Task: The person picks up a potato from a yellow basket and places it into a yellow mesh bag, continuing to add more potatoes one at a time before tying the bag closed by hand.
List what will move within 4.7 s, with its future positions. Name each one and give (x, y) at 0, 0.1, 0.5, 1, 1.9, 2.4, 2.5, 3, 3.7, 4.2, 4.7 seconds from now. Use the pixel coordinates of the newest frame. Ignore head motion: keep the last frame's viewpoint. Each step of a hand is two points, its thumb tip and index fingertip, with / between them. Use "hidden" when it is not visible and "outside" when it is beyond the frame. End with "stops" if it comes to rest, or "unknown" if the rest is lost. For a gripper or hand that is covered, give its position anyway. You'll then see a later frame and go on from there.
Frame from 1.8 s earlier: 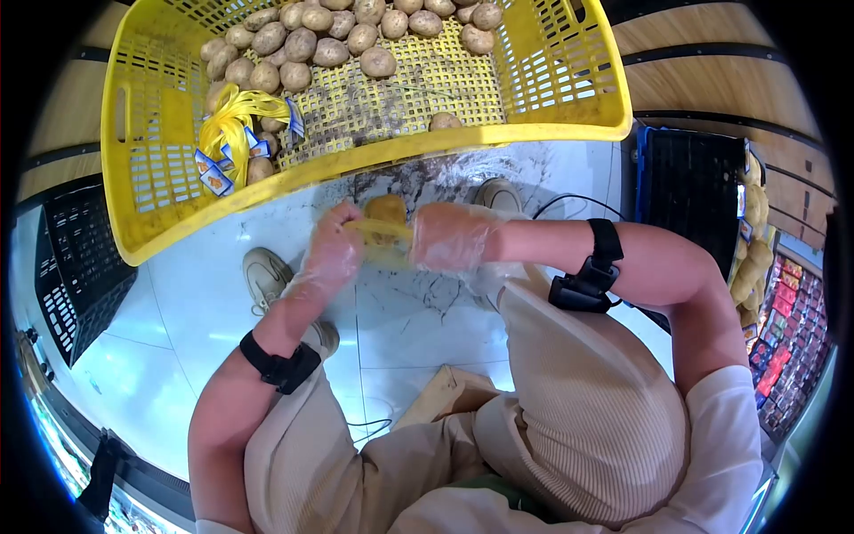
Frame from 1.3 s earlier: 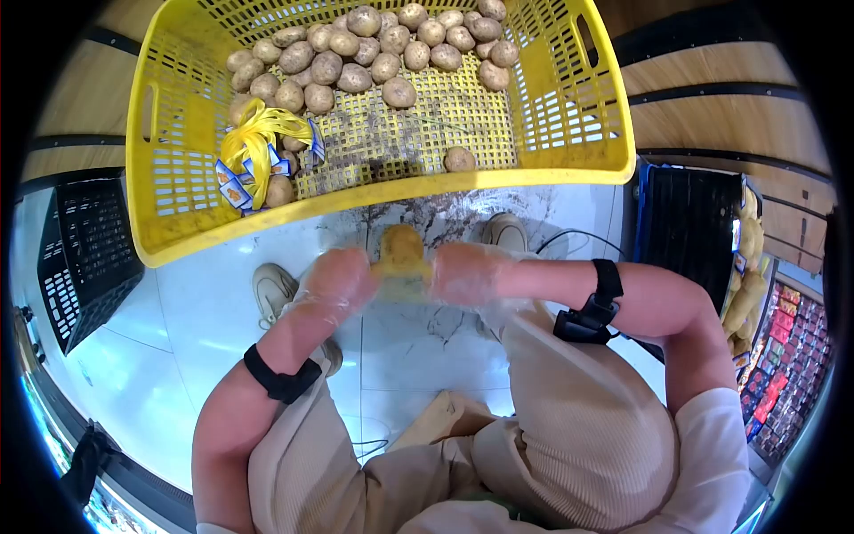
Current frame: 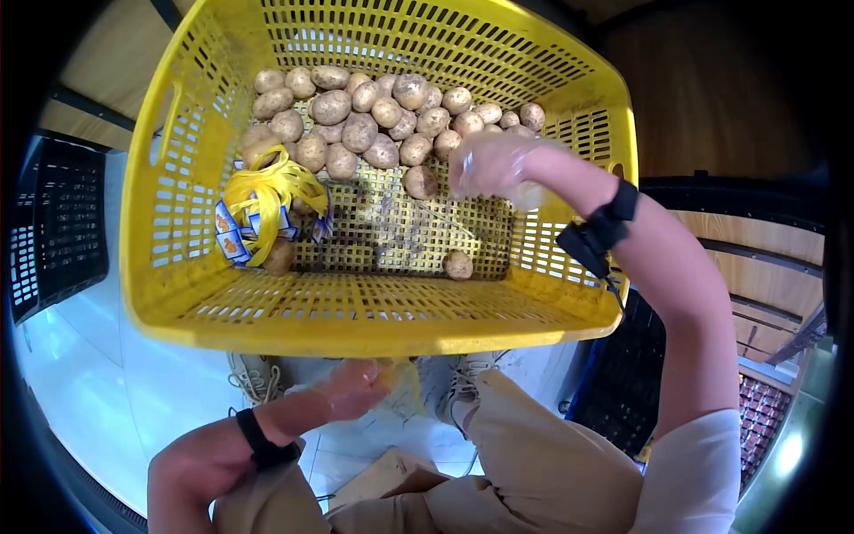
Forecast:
yellow mesh bag of potatoes: (399, 379) (398, 383) (394, 391) (394, 388) (383, 359) (381, 356) (386, 358) (399, 381) (403, 363) stops
round brown potato: (458, 266) (458, 266) (458, 266) (457, 267) (461, 283) (432, 437) (430, 437) (429, 380) (410, 374) (412, 383) (413, 386)
left hand: (389, 386)/(376, 389) (389, 384)/(382, 380) (388, 386)/(399, 366) (387, 385)/(392, 377) (391, 383)/(372, 380) (414, 380)/(422, 370) (418, 382)/(425, 367) (426, 358)/(420, 369) (431, 377)/(412, 373) (436, 390)/(423, 377) (441, 390)/(424, 381)
right hand: (454, 183)/(457, 181) (464, 218)/(459, 208) (471, 265)/(447, 245) (474, 275)/(454, 254) (471, 262)/(443, 270) (440, 442)/(419, 408) (437, 440)/(417, 411) (431, 377)/(428, 370) (430, 368)/(413, 339) (415, 354)/(406, 361) (414, 371)/(400, 359)

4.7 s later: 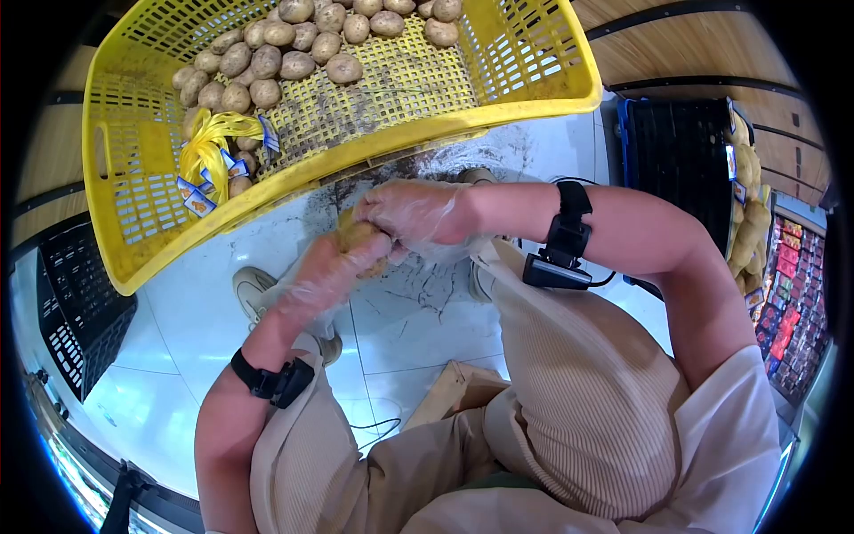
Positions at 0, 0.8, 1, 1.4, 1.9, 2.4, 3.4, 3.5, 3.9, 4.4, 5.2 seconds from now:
yellow mesh bag of potatoes: (352, 230) (341, 213) (339, 210) (335, 221) (346, 225) (342, 225) (342, 214) (340, 208) (337, 219) (340, 235) (340, 234)
round brown potato: (363, 244) (343, 230) (340, 235) (322, 234) (323, 242) (326, 228) (311, 224) (315, 226) (322, 229) (318, 236) (332, 231)
left hand: (389, 237)/(389, 241) (365, 214)/(370, 230) (371, 227)/(362, 233) (347, 226)/(340, 218) (321, 207)/(337, 216) (330, 193)/(334, 218) (335, 218)/(327, 210) (343, 223)/(324, 211) (357, 234)/(337, 224) (312, 188)/(317, 229) (315, 213)/(311, 218)
right hand: (378, 236)/(354, 226) (356, 237)/(365, 252) (354, 232)/(364, 249) (346, 242)/(364, 250) (359, 209)/(363, 210) (366, 228)/(363, 236) (357, 212)/(365, 205) (356, 214)/(366, 209) (338, 214)/(346, 232) (362, 262)/(372, 242) (325, 238)/(372, 235)

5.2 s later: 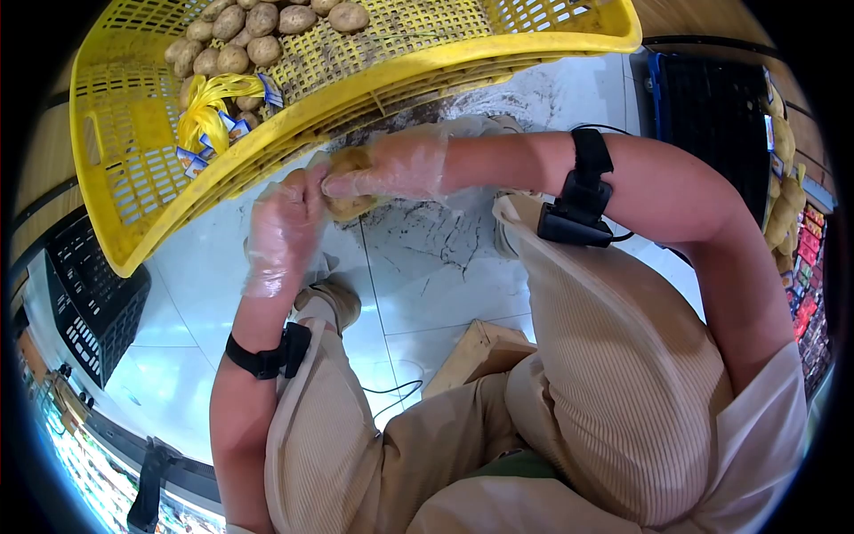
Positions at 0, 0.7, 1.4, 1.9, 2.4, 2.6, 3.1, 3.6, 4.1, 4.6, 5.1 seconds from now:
yellow mesh bag of potatoes: (350, 187) (353, 182) (348, 187) (348, 184) (331, 169) (334, 170) (351, 178) (364, 166) (369, 167) (376, 160) (384, 169)
round brown potato: (340, 184) (346, 181) (341, 186) (341, 181) (333, 168) (338, 170) (355, 176) (362, 161) (369, 165) (373, 163) (378, 165)
left hand: (320, 167)/(317, 172) (323, 173)/(326, 167) (357, 199)/(348, 160) (339, 197)/(337, 165) (315, 173)/(308, 159) (303, 174)/(294, 182) (318, 173)/(331, 171) (331, 197)/(330, 166) (334, 169)/(343, 158) (338, 156)/(360, 148) (348, 160)/(358, 165)
right hand: (331, 192)/(386, 187) (342, 198)/(408, 171) (349, 211)/(372, 187) (355, 165)/(372, 166) (359, 172)/(349, 164) (382, 165)/(368, 157) (402, 167)/(387, 168) (390, 155)/(395, 127) (384, 160)/(396, 139) (391, 164)/(420, 156) (395, 163)/(414, 162)

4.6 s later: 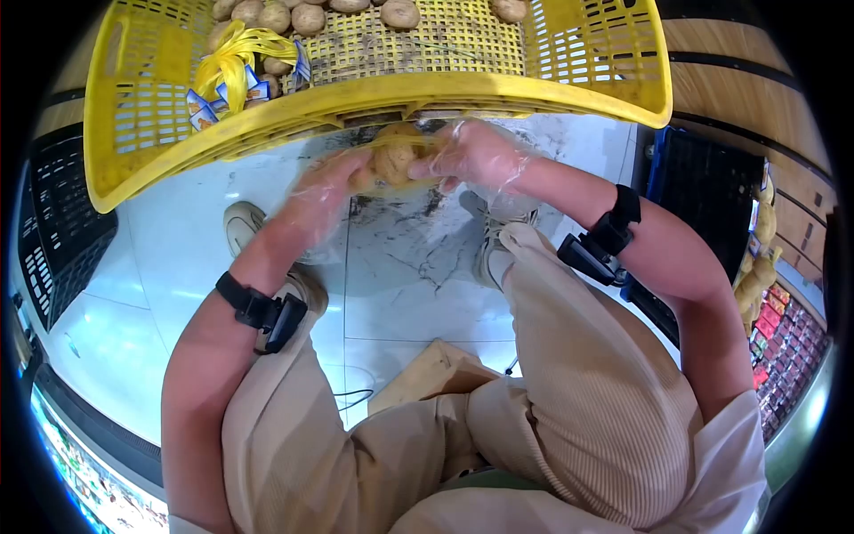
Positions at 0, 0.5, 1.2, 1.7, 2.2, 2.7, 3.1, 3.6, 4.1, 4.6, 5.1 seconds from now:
yellow mesh bag of potatoes: (396, 162) (408, 172) (404, 180) (407, 159) (421, 154) (413, 158) (412, 179) (420, 181) (419, 186) (408, 206) (402, 207)
left hand: (362, 146)/(382, 145) (380, 153)/(384, 161) (403, 161)/(408, 166) (419, 194)/(400, 108) (424, 170)/(417, 128) (428, 177)/(413, 135) (425, 194)/(406, 157) (430, 196)/(432, 158) (424, 211)/(421, 179) (402, 197)/(406, 169) (382, 175)/(393, 156)
right hand: (411, 169)/(438, 169) (420, 169)/(436, 173) (408, 177)/(395, 177) (397, 127)/(408, 151) (401, 130)/(415, 160) (408, 148)/(416, 155) (412, 147)/(428, 169) (407, 139)/(421, 159) (421, 175)/(410, 178) (414, 186)/(385, 177) (445, 240)/(427, 162)

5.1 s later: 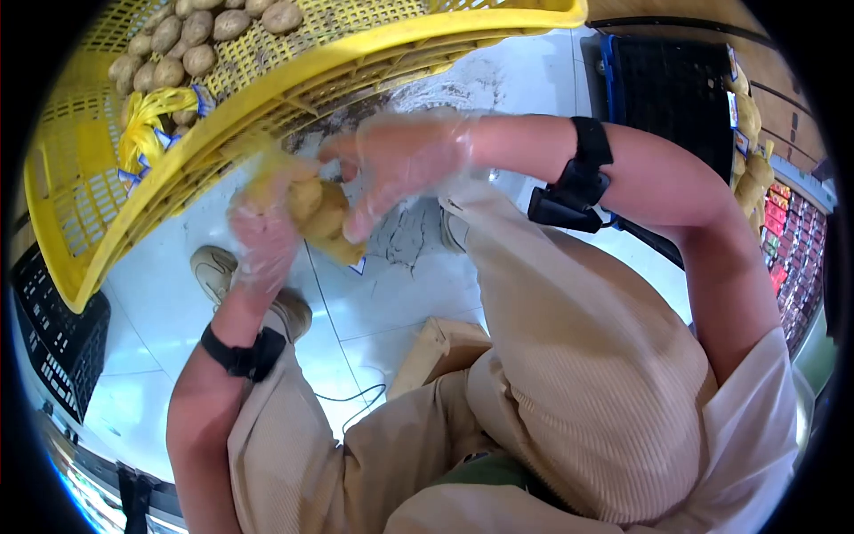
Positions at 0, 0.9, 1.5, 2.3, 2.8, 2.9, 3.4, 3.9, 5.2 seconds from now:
yellow mesh bag of potatoes: (316, 211) (276, 199) (243, 196) (245, 218) (234, 222) (230, 218) (233, 205) (235, 223) (210, 218)
left hand: (289, 187)/(293, 165) (236, 215)/(245, 163) (306, 246)/(215, 146) (283, 256)/(235, 187) (260, 280)/(197, 175) (242, 280)/(184, 176) (223, 254)/(175, 168) (190, 210)/(169, 174) (196, 153)/(196, 106)
right hand: (362, 232)/(333, 156) (306, 259)/(226, 174) (289, 250)/(250, 183) (313, 284)/(210, 175) (307, 271)/(224, 157) (304, 274)/(230, 157) (275, 280)/(196, 173) (293, 287)/(221, 186) (268, 264)/(244, 222)

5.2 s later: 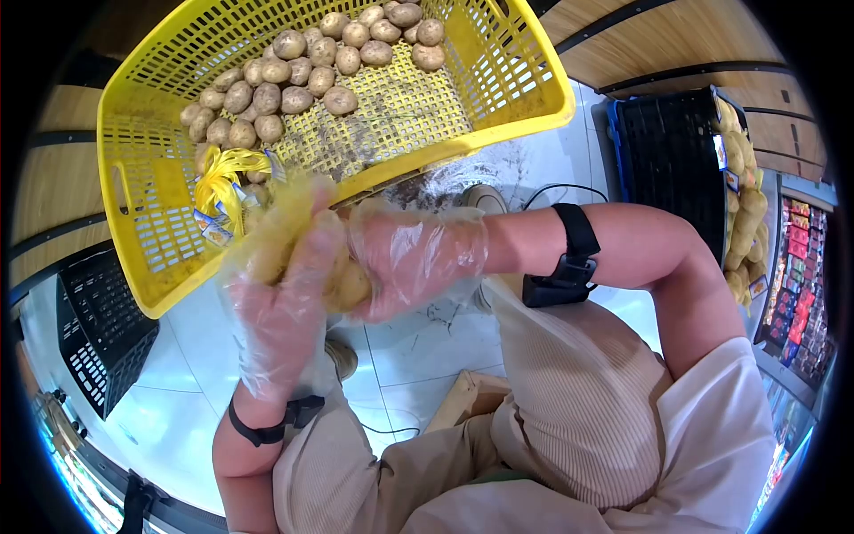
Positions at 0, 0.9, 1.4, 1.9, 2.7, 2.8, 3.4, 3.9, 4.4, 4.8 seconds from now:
yellow mesh bag of potatoes: (320, 267) (314, 275) (321, 275) (277, 298) hidden hidden outside (399, 512) (426, 521) outside
left hand: (321, 227)/(316, 195) (268, 238)/(309, 237) (295, 241)/(310, 234) (89, 210)/(141, 245) unknown
right hand: (353, 302)/(338, 273) (356, 325)/(306, 251) (352, 312)/(323, 244) (361, 345)/(287, 237) unknown

